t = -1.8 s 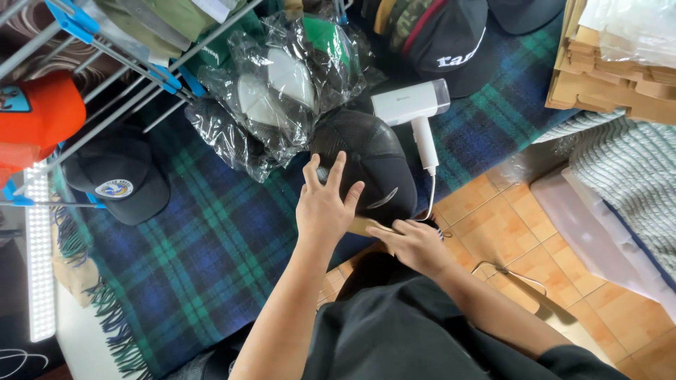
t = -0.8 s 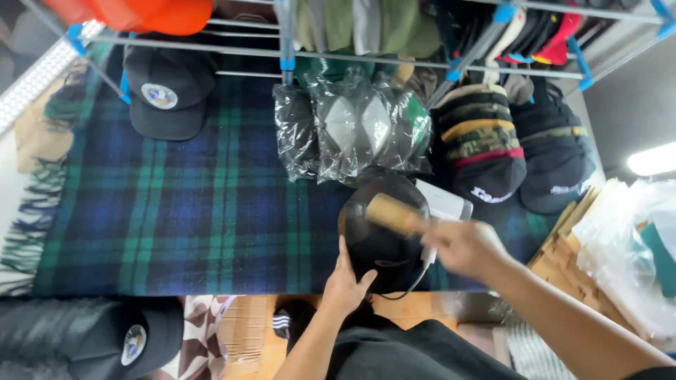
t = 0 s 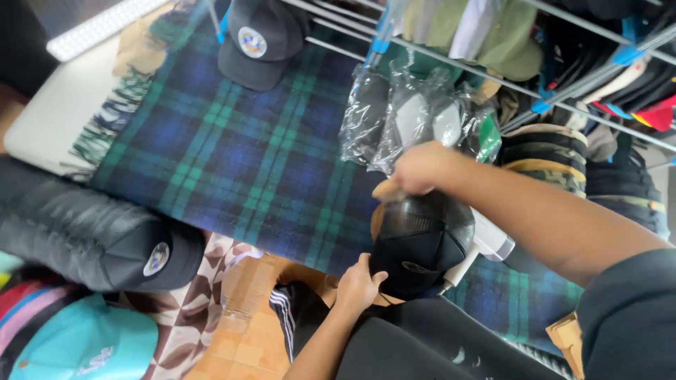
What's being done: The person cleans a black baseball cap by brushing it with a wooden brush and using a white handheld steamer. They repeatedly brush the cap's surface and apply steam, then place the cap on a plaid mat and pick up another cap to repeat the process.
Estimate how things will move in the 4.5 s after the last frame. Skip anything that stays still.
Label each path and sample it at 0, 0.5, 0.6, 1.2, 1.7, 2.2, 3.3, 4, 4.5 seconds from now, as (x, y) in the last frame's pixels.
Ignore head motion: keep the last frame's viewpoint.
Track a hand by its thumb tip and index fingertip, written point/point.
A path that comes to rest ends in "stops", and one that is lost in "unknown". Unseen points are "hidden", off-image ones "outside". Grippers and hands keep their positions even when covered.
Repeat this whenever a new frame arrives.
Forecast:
wooden brush: (389, 189) (477, 244) (466, 274) (411, 230) (448, 231) (470, 212) (444, 303) (374, 269) (400, 325)
black mesh cap with round patch: (419, 245) (417, 238) (418, 238) (415, 234) (410, 237) (407, 236) (407, 237) (414, 239) (415, 238)
left hand: (386, 273)/(371, 260) (384, 269)/(370, 264) (384, 271)/(371, 267) (383, 270)/(370, 265) (381, 270)/(369, 264) (385, 271)/(372, 264) (383, 272)/(375, 255) (368, 243)/(378, 250) (377, 261)/(367, 264)
right hand: (404, 183)/(399, 184) (486, 262)/(480, 252) (477, 292)/(472, 278) (446, 250)/(418, 234) (471, 257)/(467, 238) (476, 237)/(481, 214) (435, 329)/(445, 315) (368, 297)/(372, 281) (384, 354)/(391, 343)

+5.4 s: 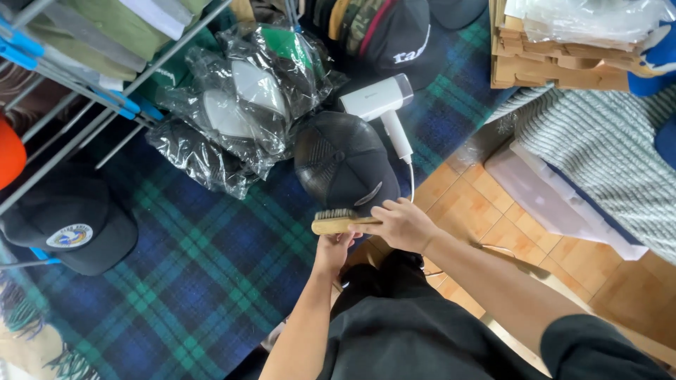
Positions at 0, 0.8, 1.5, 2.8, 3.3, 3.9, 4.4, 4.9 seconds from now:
wooden brush: (344, 225) (400, 170) (348, 213) (453, 179) (448, 93) stops
black mesh cap with round patch: (346, 169) (339, 169) (341, 171) (349, 176) (351, 170) (356, 154) (446, 160) (377, 187)
left hand: (352, 230)/(351, 223) (350, 230)/(345, 218) (352, 228)/(347, 219) (356, 228)/(356, 230) (320, 206)/(304, 197) (331, 190)/(295, 179) (426, 210)/(416, 206) (338, 203)/(332, 202)
right hand: (374, 224)/(361, 227) (392, 198)/(404, 171) (385, 224)/(359, 221) (462, 201)/(456, 205) (448, 112)/(451, 94) (390, 129)/(367, 97) (444, 106)/(433, 109) (382, 132)/(381, 139)

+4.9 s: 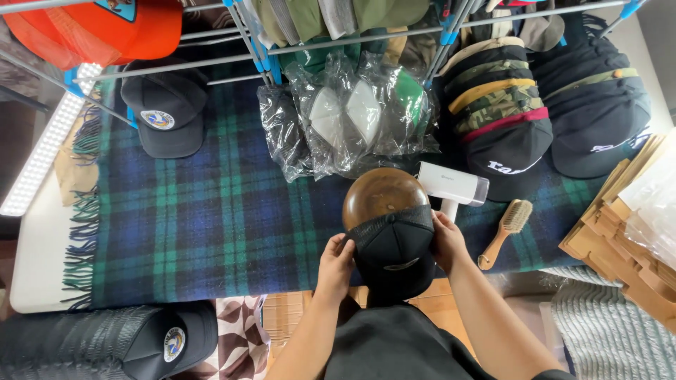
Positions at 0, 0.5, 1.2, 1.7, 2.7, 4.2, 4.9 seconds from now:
black mesh cap with round patch: (393, 251) (391, 250) (410, 232) (287, 200) (173, 128) (161, 118) (161, 118)
left hand: (353, 240)/(350, 235) (342, 243)/(353, 248) (355, 216)/(385, 208) (234, 210)/(254, 196) (157, 154)/(147, 156) (252, 302)/(252, 290) outside
right hand: (431, 211)/(425, 216) (430, 213)/(423, 217) (450, 193)/(432, 199) (331, 213)/(322, 197) (205, 127)/(218, 117) (280, 263)/(278, 258) (215, 315)/(212, 303)

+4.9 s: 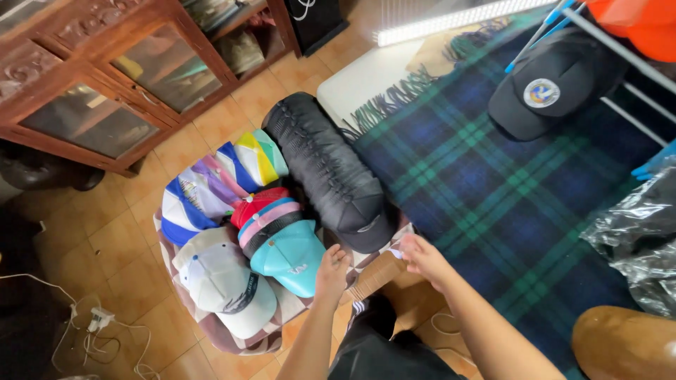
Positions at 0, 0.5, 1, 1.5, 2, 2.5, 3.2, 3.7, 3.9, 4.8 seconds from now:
black mesh cap with round patch: (364, 220) (360, 231) (380, 267) outside outside (646, 370) (619, 369) (609, 367) (617, 369) (619, 360)
left hand: (348, 257)/(336, 246) (347, 250)/(342, 244) (353, 266)/(356, 252) (569, 367)/(568, 348) (640, 352)/(626, 332) (595, 327)/(576, 318) (573, 370)/(546, 355) (572, 377)/(540, 358) outside/(560, 378) outside/(571, 352)
right hand: (407, 248)/(406, 234) (387, 227)/(392, 223) (421, 257)/(417, 272) (565, 379)/(556, 360) outside outside outside outside outside outside

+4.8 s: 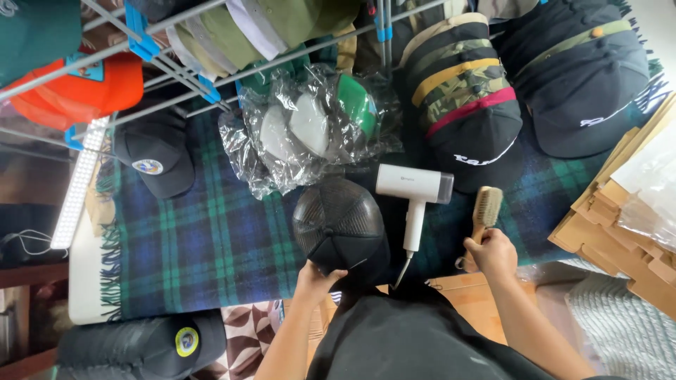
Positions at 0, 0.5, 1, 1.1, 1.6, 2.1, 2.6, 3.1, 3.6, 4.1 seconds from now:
wooden brush: (483, 217) (431, 215) (349, 186) (332, 187) (384, 208) (381, 193) (366, 212) (290, 225) (262, 253) (312, 180)
black mesh cap with round patch: (341, 230) (344, 230) (348, 228) (348, 229) (350, 229) (343, 228) (341, 233) (347, 238) (356, 240) (355, 229)
left hand: (347, 270)/(326, 258) (346, 270)/(324, 260) (343, 271)/(325, 260) (344, 272)/(325, 261) (340, 272)/(326, 256) (339, 271)/(328, 253) (340, 270)/(327, 252) (339, 271)/(327, 260) (336, 276)/(337, 270) (329, 274)/(333, 270)
right hand: (460, 239)/(479, 239) (439, 241)/(442, 228) (375, 207)/(381, 203) (372, 211)/(373, 206) (400, 227)/(397, 215) (394, 224)/(394, 202) (391, 235)/(385, 214) (339, 220)/(348, 220) (291, 235)/(304, 239) (342, 184)/(341, 170)

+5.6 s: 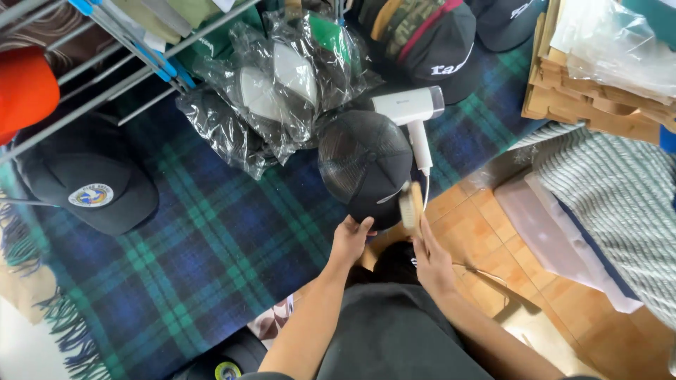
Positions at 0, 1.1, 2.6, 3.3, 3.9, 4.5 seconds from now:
wooden brush: (414, 213) (420, 187) (402, 253) (456, 238) (479, 128) (483, 118)
left hand: (371, 216)/(366, 217) (362, 212)/(356, 207) (362, 217)/(358, 213) (363, 224)/(357, 210) (363, 222)/(367, 220) (380, 203)/(353, 207)
right hand: (417, 238)/(422, 215) (408, 210)/(424, 186) (407, 274)/(406, 254) (457, 264)/(460, 242) (481, 147)/(475, 147) (425, 140)/(426, 127)

